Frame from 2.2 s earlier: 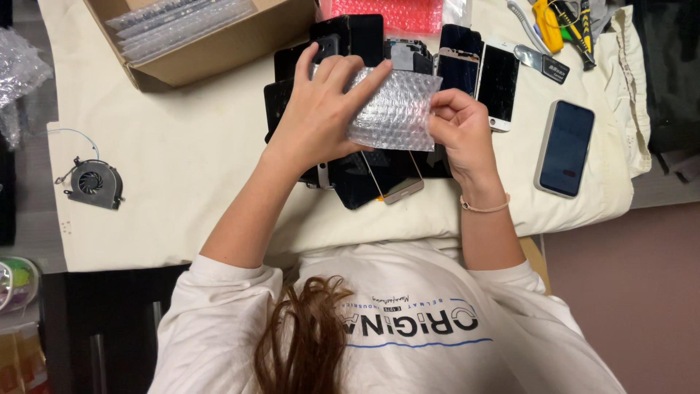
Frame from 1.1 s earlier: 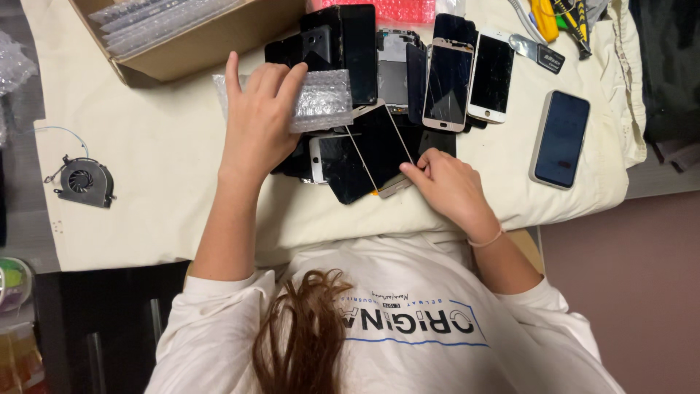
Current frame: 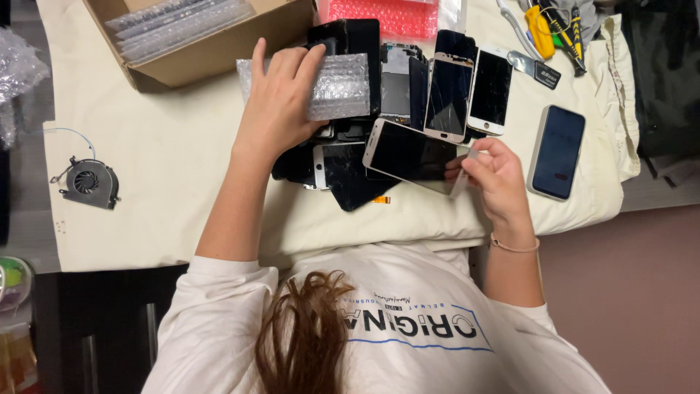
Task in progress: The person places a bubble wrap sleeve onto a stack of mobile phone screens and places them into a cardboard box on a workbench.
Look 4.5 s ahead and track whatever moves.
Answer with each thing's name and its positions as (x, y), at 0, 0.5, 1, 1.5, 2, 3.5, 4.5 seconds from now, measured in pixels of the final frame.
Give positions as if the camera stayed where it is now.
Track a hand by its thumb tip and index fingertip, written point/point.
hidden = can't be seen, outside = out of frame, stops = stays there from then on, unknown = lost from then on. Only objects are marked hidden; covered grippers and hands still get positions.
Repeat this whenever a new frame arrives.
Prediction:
clear bubble wrap sleeve: (304, 89) (329, 64) (340, 65) (350, 72) (361, 76) (375, 102) outside
transparent phone front glass with gold frame: (418, 158) (458, 72) (447, 85) (426, 89) (405, 89) (377, 104) outside
left hand: (324, 123)/(320, 50) (326, 96)/(352, 21) (340, 94)/(366, 17) (349, 103)/(378, 27) (380, 109)/(391, 29) (382, 148)/(405, 67) outside
right hand: (463, 160)/(472, 149) (516, 78)/(534, 72) (505, 79)/(515, 67) (484, 77)/(490, 67) (458, 78)/(467, 66) (415, 136)/(425, 95) outside

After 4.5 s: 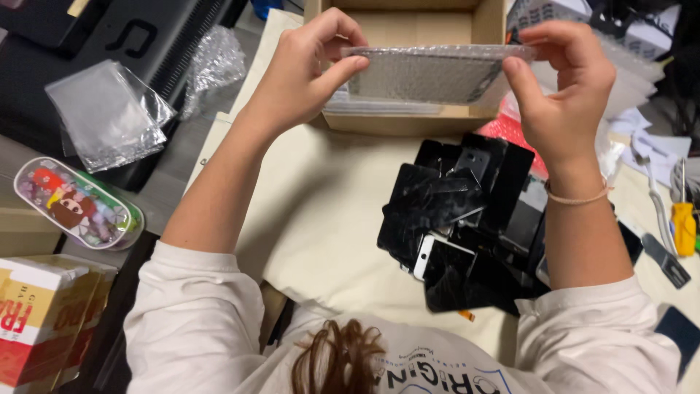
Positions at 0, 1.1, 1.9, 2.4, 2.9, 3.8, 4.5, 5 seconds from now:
clear bubble wrap sleeve: (435, 72) (382, 71) stops
clear bubble wrap sleeve with label: (559, 118) (559, 118) (559, 118) (559, 118) (574, 119) (520, 257) (472, 284) (452, 254)
left hand: (365, 58)/(358, 50) (328, 65)/(334, 67) (399, 69)/(403, 74) (552, 123)/(537, 88) (571, 123)/(539, 86) (480, 252)/(482, 221) (450, 297)/(530, 277) (437, 269)/(509, 244)
right hand: (512, 54)/(526, 35) (424, 76)/(421, 68) (514, 216)/(509, 212) (614, 142)/(623, 133) (605, 146)/(615, 136) (561, 293)/(563, 278) (507, 327)/(502, 301) (565, 285)/(561, 296)

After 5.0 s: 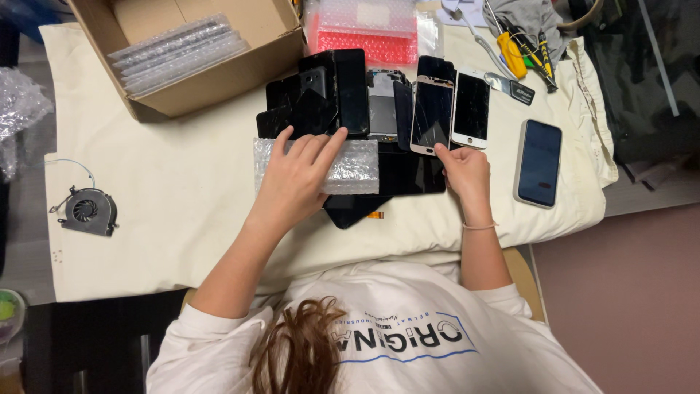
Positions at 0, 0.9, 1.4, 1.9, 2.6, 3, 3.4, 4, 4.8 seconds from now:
clear bubble wrap sleeve with label: (317, 166) (313, 131) (309, 128) (315, 132) (329, 138) (338, 141) (330, 137) (344, 140) (343, 143)
cracked rose gold phone screen: (433, 114) (452, 96) (427, 128) (419, 139) (398, 147) (385, 149) (369, 144) (355, 142) (349, 145)
left hand: (320, 189)/(345, 129) (325, 158)/(343, 95) (324, 163)/(337, 94) (324, 158)/(344, 98) (340, 162)/(362, 105) (356, 169)/(370, 104) (350, 165)/(362, 102) (353, 167)/(380, 104) (348, 168)/(383, 102)
right hand: (440, 149)/(445, 160) (479, 131)/(499, 116) (464, 152)/(473, 123) (460, 154)/(462, 123) (439, 152)/(441, 122) (427, 153)/(430, 120) (425, 152)/(423, 143) (409, 156)/(411, 141) (403, 157)/(404, 147)

